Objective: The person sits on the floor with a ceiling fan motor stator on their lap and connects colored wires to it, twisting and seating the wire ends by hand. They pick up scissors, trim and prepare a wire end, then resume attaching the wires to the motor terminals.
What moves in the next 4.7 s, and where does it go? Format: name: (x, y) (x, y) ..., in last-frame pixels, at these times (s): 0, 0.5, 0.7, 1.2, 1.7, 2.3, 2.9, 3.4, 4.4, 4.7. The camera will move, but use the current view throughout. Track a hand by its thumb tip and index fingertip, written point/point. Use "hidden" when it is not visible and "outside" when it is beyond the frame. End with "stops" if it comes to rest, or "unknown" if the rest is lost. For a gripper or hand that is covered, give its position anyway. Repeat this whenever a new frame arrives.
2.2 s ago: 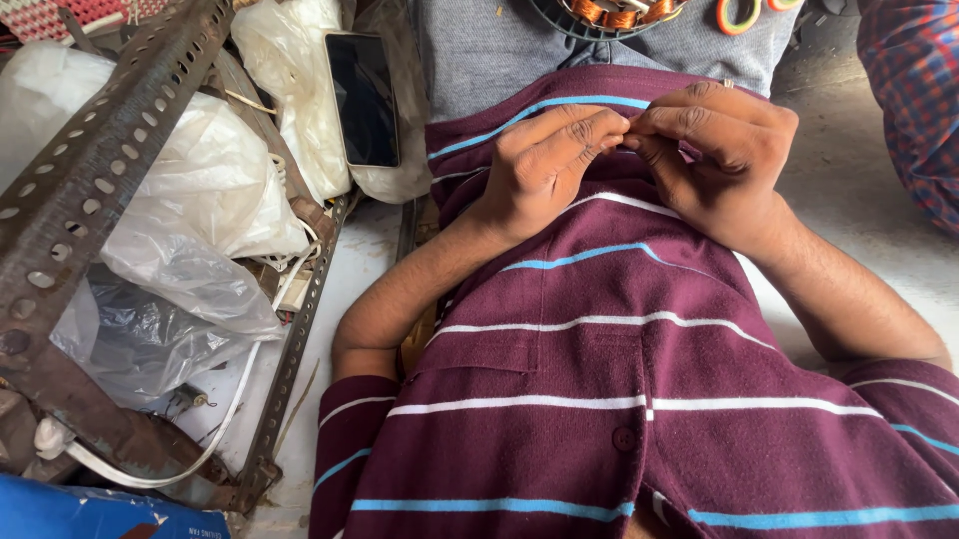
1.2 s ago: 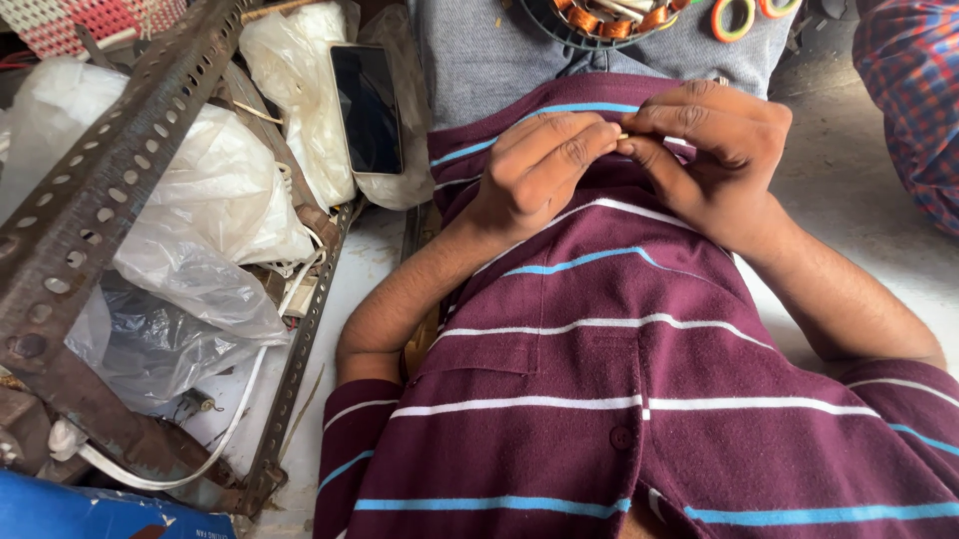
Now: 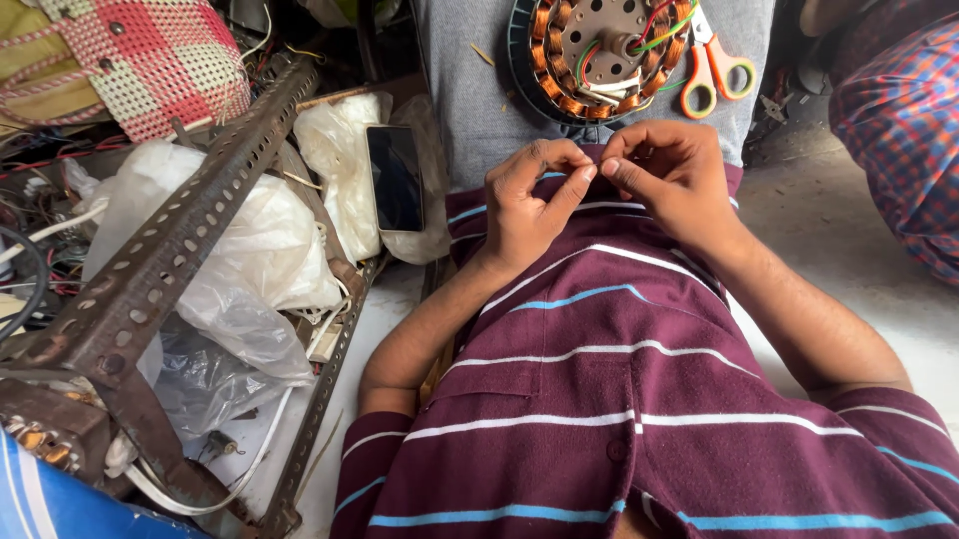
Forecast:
small cream insulation sleeve: (598, 165) (574, 136) (548, 109) (571, 112) (585, 108) (594, 105) stops
colored lead wires with white sleeves: (599, 87) (599, 87) (588, 89) stops
left hand: (587, 168)/(578, 157) (561, 138)/(545, 111) (531, 111)/(509, 81) (560, 107)/(541, 76) (571, 105)/(557, 70) (594, 110)/(572, 61) (596, 111)/(571, 49) (597, 115)/(572, 72) (586, 117)/(587, 108) (584, 122)/(586, 115)
right hand: (605, 166)/(608, 165) (626, 118)/(635, 103) (602, 121)/(605, 83) (604, 115)/(610, 97) (605, 118)/(614, 95) (608, 121)/(611, 97) (609, 122)/(613, 101) (612, 123)/(618, 101) (623, 125)/(616, 103) (622, 114)/(630, 88)

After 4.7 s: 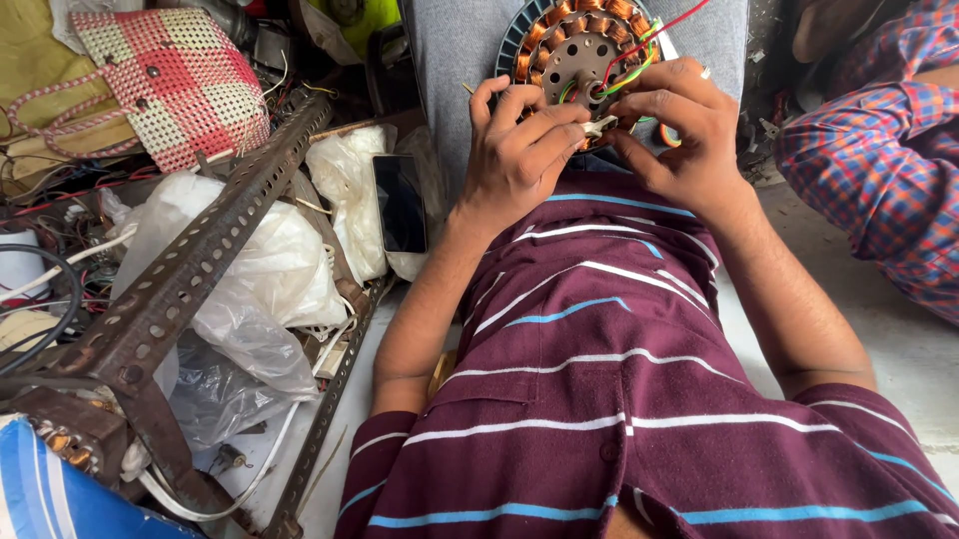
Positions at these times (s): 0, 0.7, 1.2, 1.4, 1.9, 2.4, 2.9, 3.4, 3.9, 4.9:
colored lead wires with white sleeves: (586, 115) (588, 108) (557, 103) (556, 110) (561, 105) (564, 97) (574, 126) (581, 133) stops
left hand: (581, 142)/(582, 135) (582, 138)/(581, 129) (571, 127)/(568, 128) (568, 134)/(565, 134) (580, 134)/(572, 124) (576, 135)/(577, 122) (551, 129)/(545, 93) (584, 138)/(584, 110) (585, 141)/(577, 108) (577, 129)/(572, 130)
right hand: (617, 134)/(621, 110) (618, 127)/(626, 115) (595, 126)/(616, 109) (600, 120)/(603, 106) (612, 110)/(612, 95) (609, 137)/(602, 113) (598, 146)/(597, 128) (598, 145)/(603, 127) stops

